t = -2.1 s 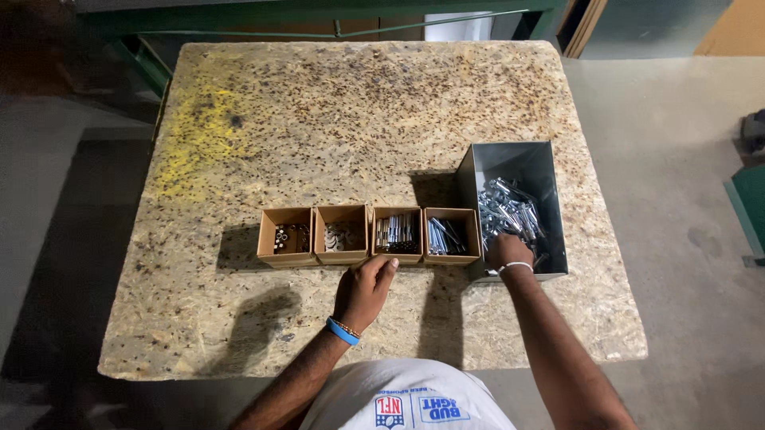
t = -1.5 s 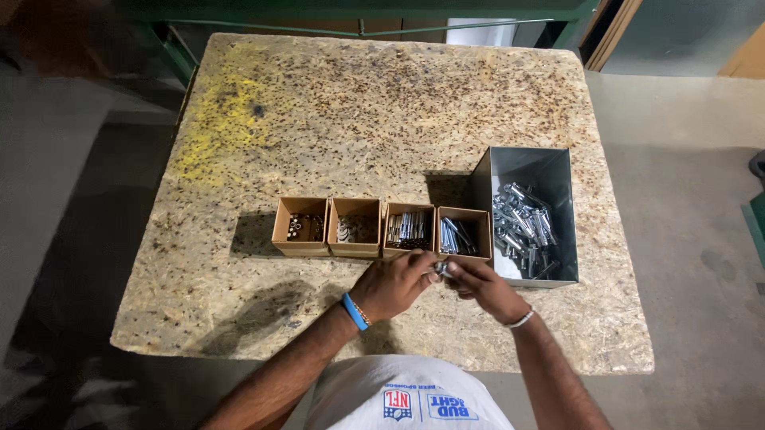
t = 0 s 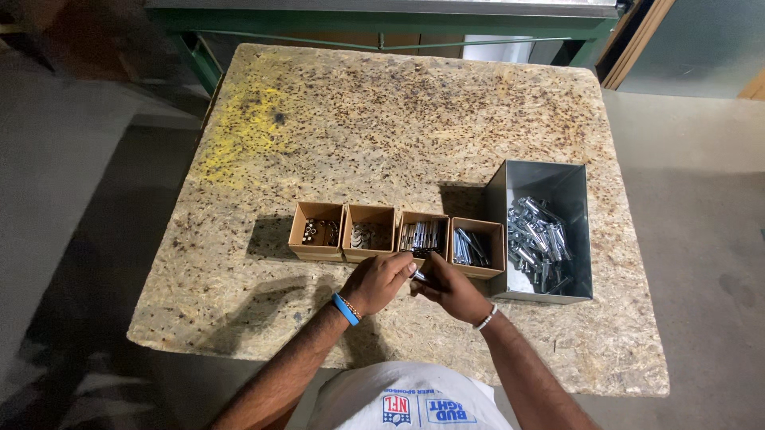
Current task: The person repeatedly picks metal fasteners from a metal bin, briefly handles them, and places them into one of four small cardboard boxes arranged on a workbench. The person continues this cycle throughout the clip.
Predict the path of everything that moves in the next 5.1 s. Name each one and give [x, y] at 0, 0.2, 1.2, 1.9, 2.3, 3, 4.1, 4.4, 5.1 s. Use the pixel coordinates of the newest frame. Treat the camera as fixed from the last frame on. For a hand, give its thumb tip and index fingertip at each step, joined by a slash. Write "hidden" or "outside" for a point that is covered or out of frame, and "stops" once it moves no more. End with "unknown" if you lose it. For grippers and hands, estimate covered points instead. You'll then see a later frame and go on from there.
silver anchor bolt: [420, 276] [411, 272] [383, 230] [428, 264] [470, 270] hidden hidden hidden hidden
left hand: [412, 265]/[410, 277] [406, 260]/[403, 274] [330, 233]/[325, 220] [424, 257]/[426, 263] [423, 221]/[416, 224] [406, 239]/[403, 255] [419, 280]/[406, 300] [415, 279]/[402, 300] [429, 290]/[430, 286]
right hand: [411, 294]/[415, 278] [416, 278]/[407, 276] [384, 237]/[385, 230] [423, 270]/[427, 261] [468, 280]/[465, 268] [475, 242]/[471, 235] [528, 231]/[534, 224] [546, 231]/[548, 225] [444, 289]/[433, 297]

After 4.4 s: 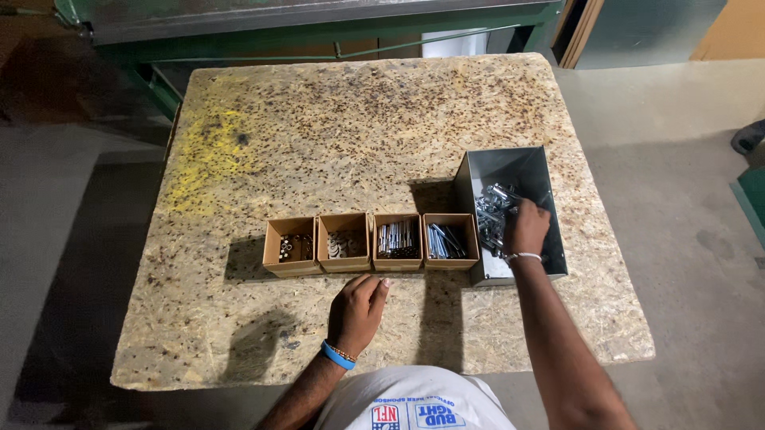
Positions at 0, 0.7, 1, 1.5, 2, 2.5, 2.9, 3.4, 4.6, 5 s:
silver anchor bolt: hidden [411, 288] [408, 301] [397, 281] [393, 278] [393, 266] [364, 247] [374, 252] [441, 230] hidden
left hand: [385, 278]/[376, 301] [401, 288]/[402, 284] [395, 297]/[401, 291] [390, 271]/[382, 288] [384, 266]/[379, 281] [359, 250]/[362, 268] [298, 246]/[288, 235] [349, 264]/[350, 266] [384, 212]/[383, 233] [383, 255]/[384, 277]
right hand: [513, 214]/[514, 207] [416, 285]/[406, 294] [405, 311]/[404, 299] [392, 296]/[391, 286] [391, 282]/[386, 286] [385, 278]/[392, 269] [358, 250]/[363, 249] [378, 258]/[372, 250] [444, 236]/[444, 228] [527, 239]/[530, 234]

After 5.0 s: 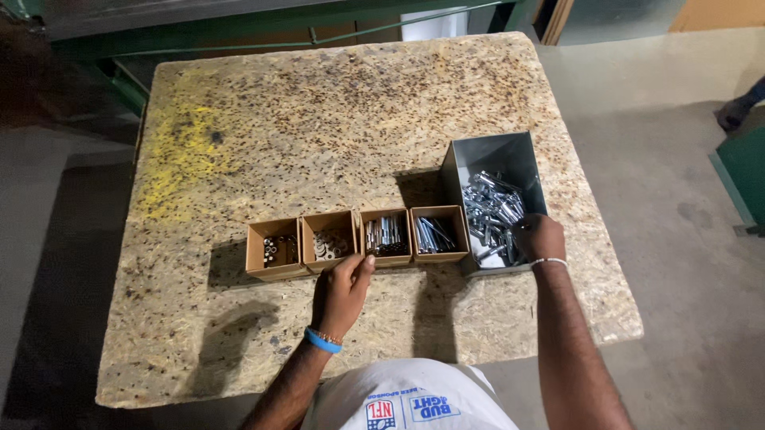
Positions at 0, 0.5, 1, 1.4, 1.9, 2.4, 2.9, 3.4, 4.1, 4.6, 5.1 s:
silver anchor bolt: hidden hidden hidden [442, 236] [402, 284] [378, 270] [368, 270] [361, 264] [351, 242] [359, 247] [397, 249]
left hand: [368, 256]/[371, 278] [372, 267]/[377, 283] [367, 272]/[370, 290] [388, 278]/[387, 266] [382, 279]/[385, 280] [369, 257]/[364, 275] [358, 253]/[354, 273] [346, 255]/[346, 277] [285, 248]/[284, 238] [320, 256]/[318, 248] [388, 238]/[390, 242]
right hand: [515, 226]/[517, 221] [505, 210]/[512, 198] [510, 211]/[508, 205] [458, 239]/[453, 219] [400, 297]/[392, 283] [378, 282]/[378, 272] [368, 273]/[364, 268] [366, 273]/[368, 265] [352, 248]/[351, 233] [362, 258]/[360, 253] [399, 278]/[406, 256]

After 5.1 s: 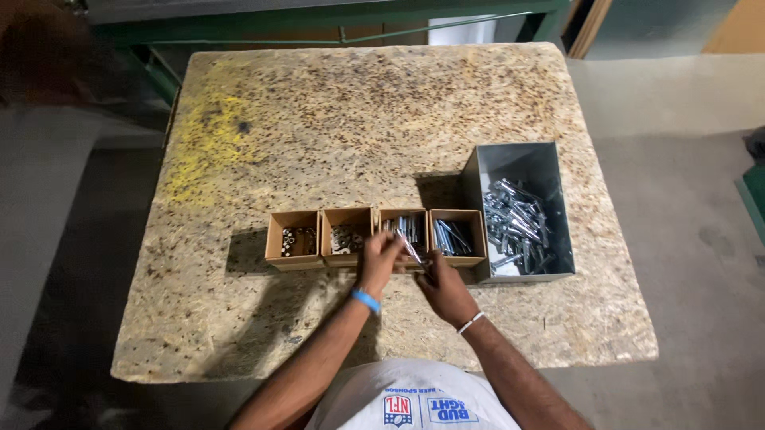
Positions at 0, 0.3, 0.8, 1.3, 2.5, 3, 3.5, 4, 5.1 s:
silver anchor bolt: [412, 251] [471, 252] [470, 223] hidden hidden hidden hidden hidden hidden
silver anchor bolt: hidden hidden hidden hidden [530, 228] [414, 285] [390, 282] [373, 263] [354, 236]
left hand: [404, 240]/[406, 243] [413, 219]/[400, 224] [401, 229]/[387, 255] [391, 262]/[387, 289] [401, 276]/[387, 296] [404, 285]/[408, 276] [385, 274]/[381, 289] [365, 251]/[360, 272] [350, 228]/[353, 245]
right hand: [412, 280]/[421, 259] [466, 263]/[468, 251] [475, 236]/[474, 223] [497, 221]/[500, 215] [522, 229]/[530, 218] [418, 281]/[417, 293] [388, 292]/[395, 284] [376, 267]/[375, 276] [360, 243]/[357, 234]

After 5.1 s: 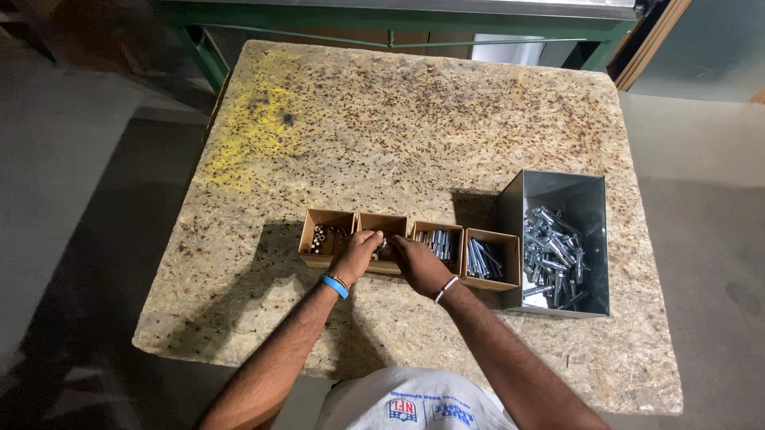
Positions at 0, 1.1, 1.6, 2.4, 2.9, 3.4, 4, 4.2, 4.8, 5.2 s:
silver anchor bolt: [385, 244] [417, 250] [435, 273] [494, 261] hidden hidden hidden hidden hidden hidden
silver anchor bolt: hidden hidden hidden hidden hidden hidden [454, 299] [451, 307] [429, 281] [414, 274]
left hand: [381, 234]/[381, 251] [328, 239]/[326, 214] [441, 278]/[441, 284] [446, 228]/[436, 245] [417, 266]/[418, 284] [418, 273]/[421, 293] [447, 305]/[444, 296] [441, 307]/[439, 306] [423, 272]/[415, 291] [410, 262]/[406, 278]
right hand: [392, 252]/[389, 242] [421, 260]/[417, 247] [437, 290]/[442, 274] [486, 266]/[488, 255] [551, 255]/[553, 249] [549, 270]/[548, 260] [462, 293]/[447, 298] [454, 308]/[445, 301] [437, 298]/[427, 275] [415, 277]/[412, 271]

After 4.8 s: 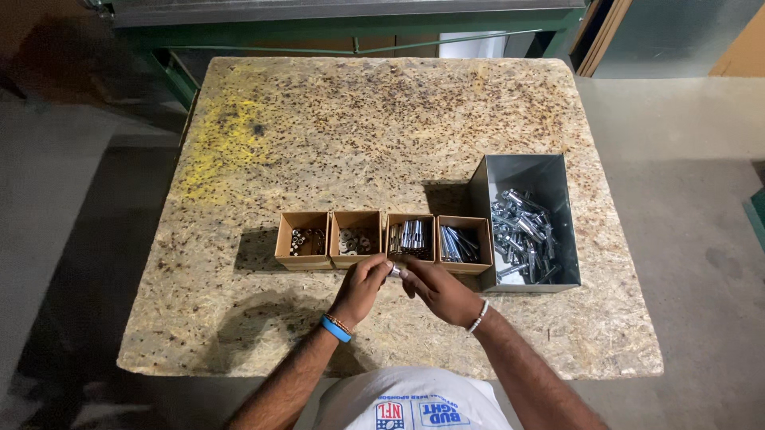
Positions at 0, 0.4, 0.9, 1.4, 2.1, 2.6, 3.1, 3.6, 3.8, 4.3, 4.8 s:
silver anchor bolt: [398, 270] [383, 264] [380, 245] [377, 246] [467, 269] [464, 238] hidden hidden hidden hidden hidden
silver anchor bolt: hidden hidden hidden hidden hidden hidden hidden hidden [518, 250] [429, 284] [411, 279]
left hand: [392, 262]/[386, 281] [378, 253]/[376, 269] [328, 234]/[325, 247] [337, 254]/[334, 258] [421, 228]/[409, 234] [409, 223]/[402, 237] [390, 262]/[393, 282] [391, 263]/[393, 285] [400, 271]/[400, 283] [424, 285]/[420, 285] [409, 266]/[399, 282]
right hand: [406, 284]/[395, 264] [383, 266]/[381, 262] [381, 256]/[377, 238] [377, 259]/[376, 250] [460, 277]/[462, 263] [460, 248]/[465, 235] [538, 247]/[538, 242] [521, 251]/[525, 246] [522, 245]/[525, 244] [432, 280]/[433, 297] [415, 284]/[407, 281]

